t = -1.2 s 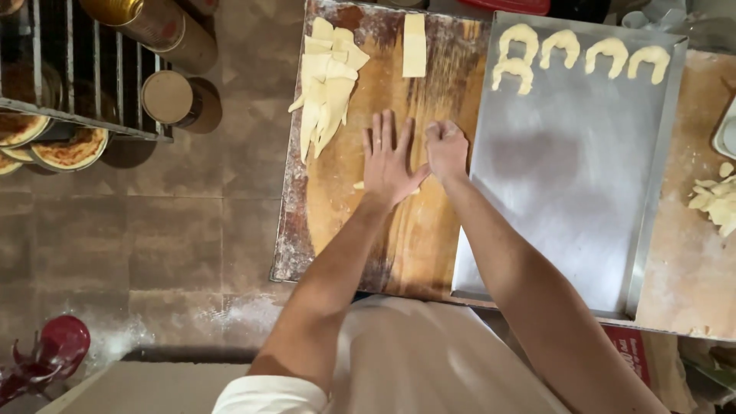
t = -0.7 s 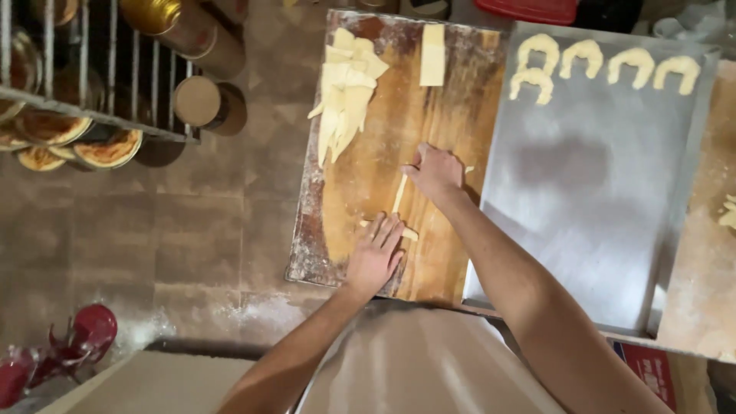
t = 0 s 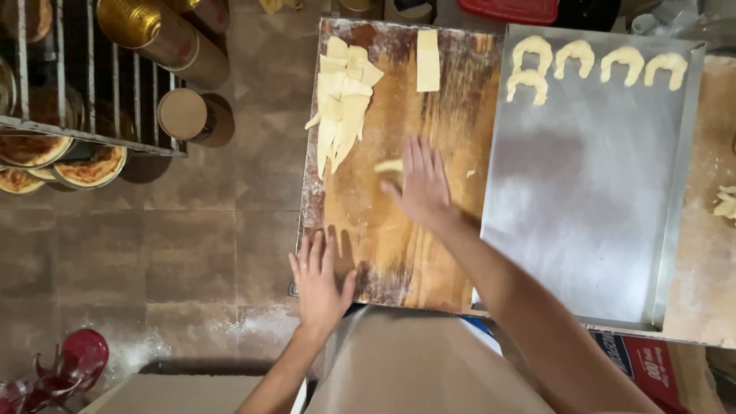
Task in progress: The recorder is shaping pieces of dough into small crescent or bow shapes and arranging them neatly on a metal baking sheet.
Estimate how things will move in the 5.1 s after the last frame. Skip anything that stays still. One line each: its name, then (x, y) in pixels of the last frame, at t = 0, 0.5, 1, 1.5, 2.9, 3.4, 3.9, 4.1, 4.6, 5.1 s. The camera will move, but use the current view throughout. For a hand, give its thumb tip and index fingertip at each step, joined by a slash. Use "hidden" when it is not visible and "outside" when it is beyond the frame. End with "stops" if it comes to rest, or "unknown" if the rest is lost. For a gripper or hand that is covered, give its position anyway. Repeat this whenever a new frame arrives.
dough piece for a crescent: (398, 167) (501, 186) (601, 50) (595, 48) (566, 80) stops
dough piece for a crescent: hidden hidden hidden hidden (373, 211) (417, 234) (396, 237) (401, 226) (406, 185) (402, 205)
left hand: (354, 269)/(330, 234) (467, 188)/(467, 173) (547, 70)/(549, 63) (541, 64)/(539, 63) (371, 213)/(370, 201) (404, 214)/(405, 205) (399, 271)/(389, 261) (415, 279)/(400, 243) (453, 167)/(435, 121) (403, 240)/(402, 224)
right hand: (381, 184)/(406, 141) (479, 204)/(484, 184) (581, 72)/(590, 55) (574, 76)/(583, 80) (454, 255)/(455, 229) (420, 213)/(419, 207) (408, 226)/(414, 218) (406, 208)/(410, 198) (465, 133)/(464, 135) (403, 175)/(410, 153)

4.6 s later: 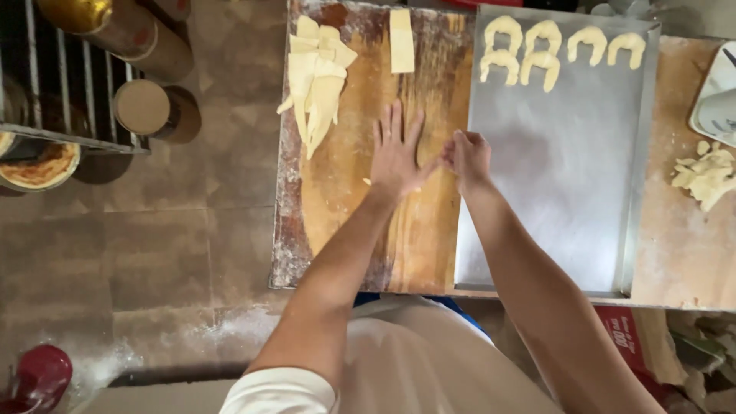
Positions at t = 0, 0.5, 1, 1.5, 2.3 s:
dough piece for a crescent: (393, 185) (388, 205) (392, 200) (394, 234) (422, 211)
left hand: (440, 167)/(423, 121) (389, 240)/(389, 224) (441, 192)/(426, 143) (392, 256)/(400, 236) (407, 211)/(415, 194)
right hand: (452, 134)/(451, 136) (390, 174)/(398, 153) (442, 150)/(444, 152) (403, 185)/(418, 185) (422, 225)/(428, 203)

